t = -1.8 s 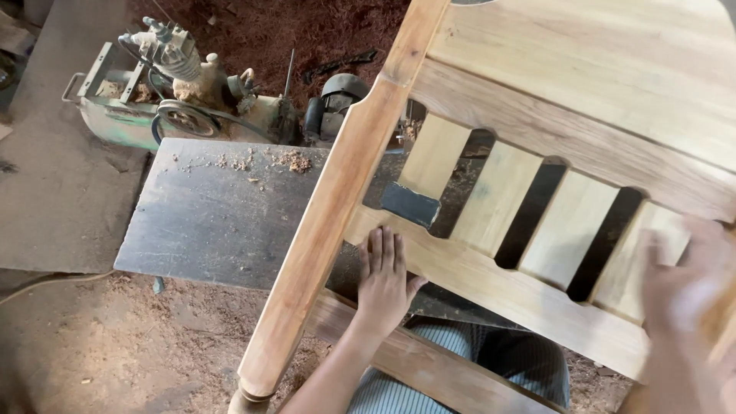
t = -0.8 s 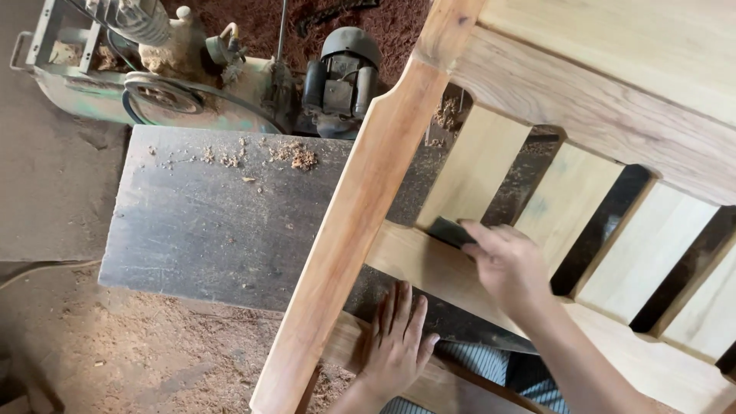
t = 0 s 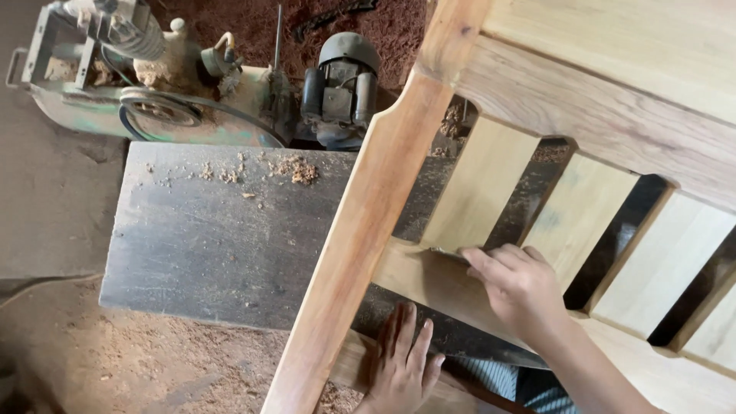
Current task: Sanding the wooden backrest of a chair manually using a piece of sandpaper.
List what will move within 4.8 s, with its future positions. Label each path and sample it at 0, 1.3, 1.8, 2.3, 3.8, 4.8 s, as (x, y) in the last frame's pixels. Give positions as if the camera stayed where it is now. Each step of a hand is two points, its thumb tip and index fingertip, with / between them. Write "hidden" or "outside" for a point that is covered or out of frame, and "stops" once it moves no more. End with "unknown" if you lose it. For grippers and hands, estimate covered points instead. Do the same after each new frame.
dark folded sandpaper: (451, 256) (684, 334) (714, 366) (690, 347) (469, 241) (442, 234)
left hand: (440, 359)/(425, 318) (473, 307)/(467, 261) (520, 322)/(482, 267) (517, 275)/(492, 215) (401, 199)/(354, 157) (495, 286)/(464, 224)
right hand: (483, 266)/(460, 251) (668, 344)/(684, 340) (673, 358)/(685, 353) (673, 364)/(683, 362) (419, 296)/(458, 226) outside

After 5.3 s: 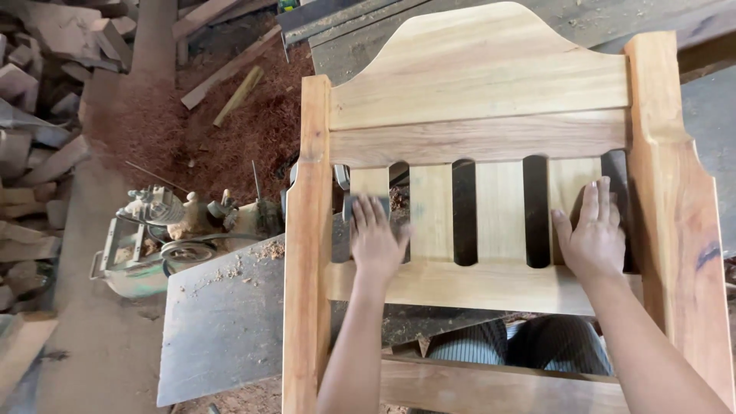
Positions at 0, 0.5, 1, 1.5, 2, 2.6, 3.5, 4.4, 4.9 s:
dark folded sandpaper: (367, 208) (358, 180) (361, 207) (367, 248) (373, 218) (372, 191) (369, 241) (367, 217) (368, 244)
left hand: (412, 223)/(370, 197) (405, 195)/(362, 171) (411, 221)/(365, 196) (419, 264)/(370, 233) (413, 233)/(374, 206) (418, 212)/(376, 184) (412, 254)/(374, 224) (413, 239)/(375, 208) (410, 263)/(375, 233)

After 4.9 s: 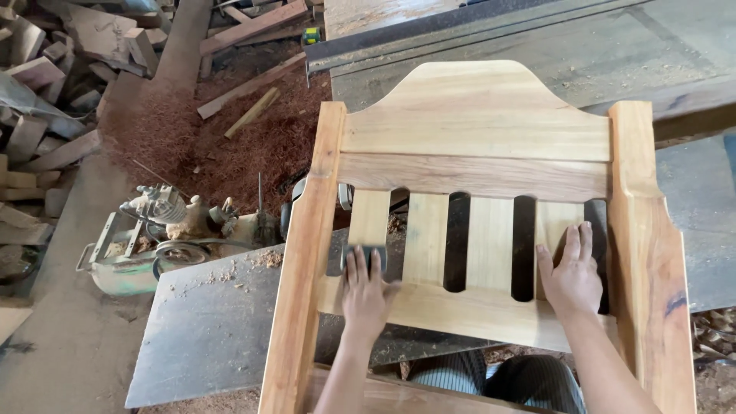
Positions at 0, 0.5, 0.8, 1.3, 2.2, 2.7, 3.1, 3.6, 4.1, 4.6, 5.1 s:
dark folded sandpaper: (363, 258) (369, 203) (362, 257) (365, 206) (423, 238) (423, 208) (425, 246) (422, 254) (421, 223) (416, 249) (420, 261)
left hand: (401, 279)/(372, 248) (403, 224)/(377, 198) (397, 277)/(371, 248) (384, 217)/(371, 202) (457, 259)/(430, 225) (462, 233)/(432, 199) (450, 262)/(425, 226) (305, 206)/(292, 210) (283, 198)/(292, 216) stops
right hand: (540, 248)/(577, 227) (540, 248)/(577, 227) (539, 249)/(578, 229) (538, 248)/(575, 227) (538, 249)/(575, 228) (539, 249)/(576, 228) (529, 251)/(557, 227) (394, 297)/(415, 259) (382, 253)/(408, 216) (382, 287)/(405, 242) (382, 293)/(411, 251)

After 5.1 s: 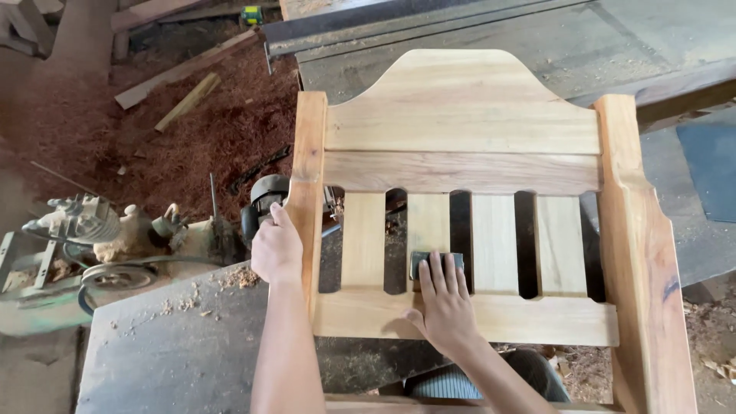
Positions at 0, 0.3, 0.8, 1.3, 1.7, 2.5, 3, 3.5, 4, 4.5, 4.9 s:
dark folded sandpaper: (437, 265) (438, 204) (444, 260) (443, 256) (435, 209) (421, 203) (431, 215) (435, 274) (420, 207) (423, 213) (416, 276)
right hand: (399, 302)/(425, 253) (397, 244)/(427, 200) (406, 297)/(434, 250) (409, 294)/(431, 249) (396, 253)/(422, 206) (385, 244)/(411, 199) (396, 255)/(417, 212) (404, 318)/(422, 268) (424, 219)/(422, 210) (419, 219)/(424, 201) (411, 274)/(415, 267)

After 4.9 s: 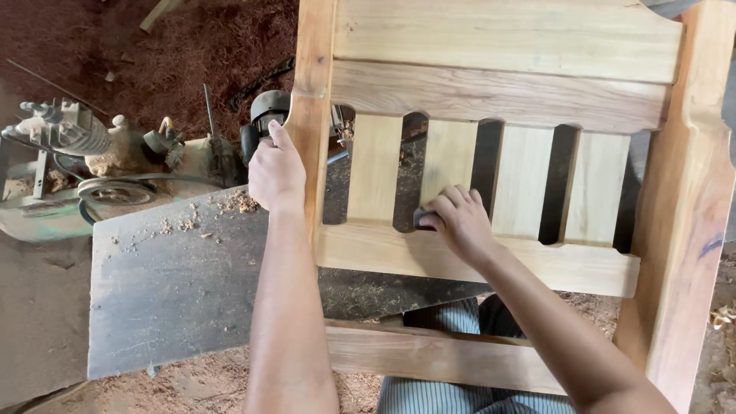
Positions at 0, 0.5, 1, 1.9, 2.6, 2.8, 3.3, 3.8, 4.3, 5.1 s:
dark folded sandpaper: (428, 217) (432, 219) (437, 204) (441, 229) (415, 231) (461, 227) (523, 210) (532, 141) (534, 167) (534, 134)
right hand: (422, 215)/(427, 207) (428, 216)/(437, 208) (432, 204)/(440, 198) (442, 224)/(438, 226) (423, 231)/(420, 230) (460, 227)/(454, 224) (488, 237)/(500, 211) (479, 185)/(512, 142) (485, 212)/(511, 167) (486, 176)/(510, 137)

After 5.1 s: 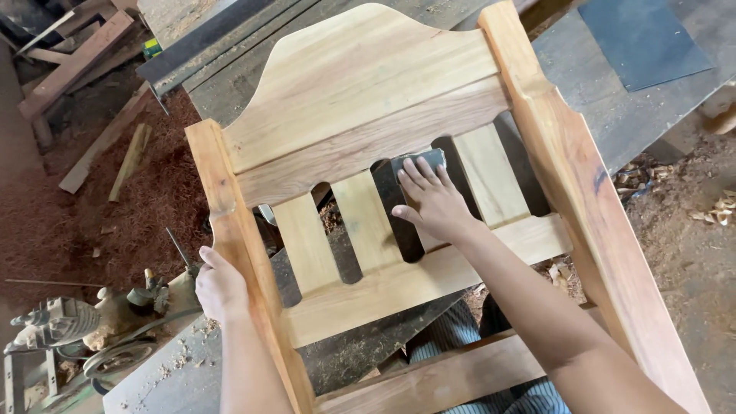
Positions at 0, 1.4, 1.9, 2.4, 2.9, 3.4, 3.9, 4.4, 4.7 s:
dark folded sandpaper: (419, 164) (420, 177) (426, 168) (450, 217) (440, 208) (423, 174) (423, 163) (432, 192) (422, 175)
right hand: (396, 215)/(405, 173) (399, 232)/(407, 188) (404, 225)/(411, 179) (425, 270)/(431, 217) (419, 266)/(427, 218) (400, 231)/(408, 185) (400, 220)/(409, 174) (413, 248)/(417, 203) (402, 230)/(409, 189)

